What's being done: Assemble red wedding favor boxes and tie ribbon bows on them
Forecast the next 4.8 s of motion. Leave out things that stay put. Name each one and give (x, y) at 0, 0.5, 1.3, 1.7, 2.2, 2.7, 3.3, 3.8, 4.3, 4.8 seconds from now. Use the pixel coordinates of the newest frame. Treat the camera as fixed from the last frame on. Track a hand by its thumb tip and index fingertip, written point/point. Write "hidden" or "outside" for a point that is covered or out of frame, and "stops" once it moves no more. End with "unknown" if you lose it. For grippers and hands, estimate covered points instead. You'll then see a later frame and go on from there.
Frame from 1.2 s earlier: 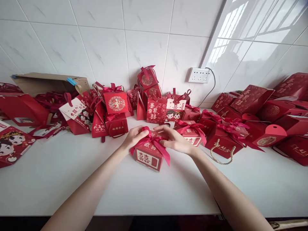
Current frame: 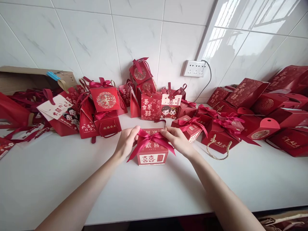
left hand: (141, 127)/(134, 140) (144, 134)/(140, 147) (142, 140)/(138, 149) (143, 140)/(138, 150) (144, 147)/(141, 157) (137, 128)/(130, 139) (156, 138)/(155, 138) (156, 140)/(154, 140) stops
right hand: (160, 129)/(165, 138) (166, 130)/(171, 141) (167, 136)/(176, 142) (166, 134)/(174, 141) (167, 127)/(175, 140) (143, 162)/(142, 150) (147, 155)/(147, 156) (147, 160)/(146, 162) (181, 132)/(178, 142) (166, 142)/(176, 152)

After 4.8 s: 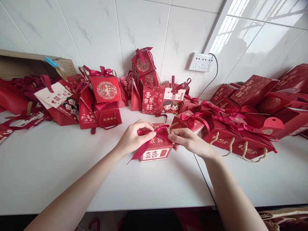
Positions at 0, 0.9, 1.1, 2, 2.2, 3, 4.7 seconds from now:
red favor box with ribbon bow: (156, 144) (154, 143) (154, 144) (155, 140) (156, 141) (159, 125) (165, 152)
left hand: (156, 133)/(154, 133) (141, 119)/(127, 131) (147, 126)/(133, 135) (144, 123)/(136, 132) (146, 121)/(140, 130) (158, 144)/(162, 144) unknown
right hand: (167, 136)/(177, 146) (165, 125)/(168, 131) (166, 123)/(172, 136) (169, 126)/(172, 134) (165, 146)/(166, 119) (155, 141)/(177, 109) (180, 146)/(163, 144)

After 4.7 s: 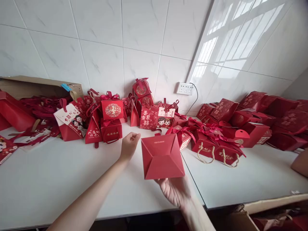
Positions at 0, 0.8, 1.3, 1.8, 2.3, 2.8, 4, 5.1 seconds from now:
red favor box with ribbon bow: (162, 157) hidden outside outside outside outside hidden hidden
red favor box with bow and gold rope handle: (181, 137) (181, 137) (181, 137) (181, 137) (181, 137) (181, 137) (149, 149) (178, 172)

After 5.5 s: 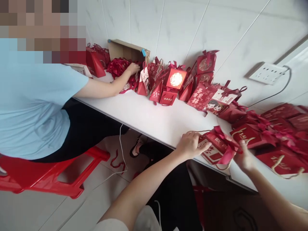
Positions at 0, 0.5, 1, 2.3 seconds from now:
red favor box with bow and gold rope handle: (218, 148) (210, 147) (196, 136) (184, 137)
left hand: (211, 145)/(203, 140) (201, 142)/(200, 136) (192, 135)/(187, 123) (178, 147)/(171, 153)
right hand: (239, 137)/(218, 137) (236, 137)/(214, 143) (221, 121)/(218, 133) (209, 142)/(209, 149)

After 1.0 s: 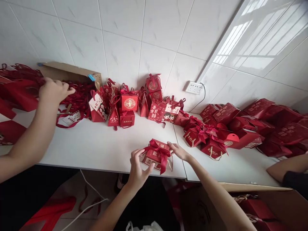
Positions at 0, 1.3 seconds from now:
red favor box with bow and gold rope handle: (157, 156) (147, 161)
left hand: (150, 160)/(144, 150) (137, 182)/(131, 192)
right hand: (170, 139)/(171, 148) (165, 161)/(166, 167)

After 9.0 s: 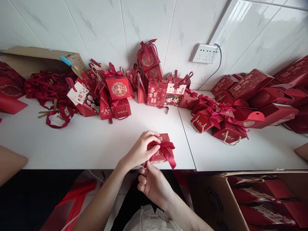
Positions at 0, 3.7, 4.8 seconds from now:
left hand: (157, 145)/(160, 145) (113, 164)/(110, 159) (150, 140)/(147, 142)
right hand: (148, 161)/(142, 168) (149, 178)/(147, 182) (169, 140)/(176, 152)

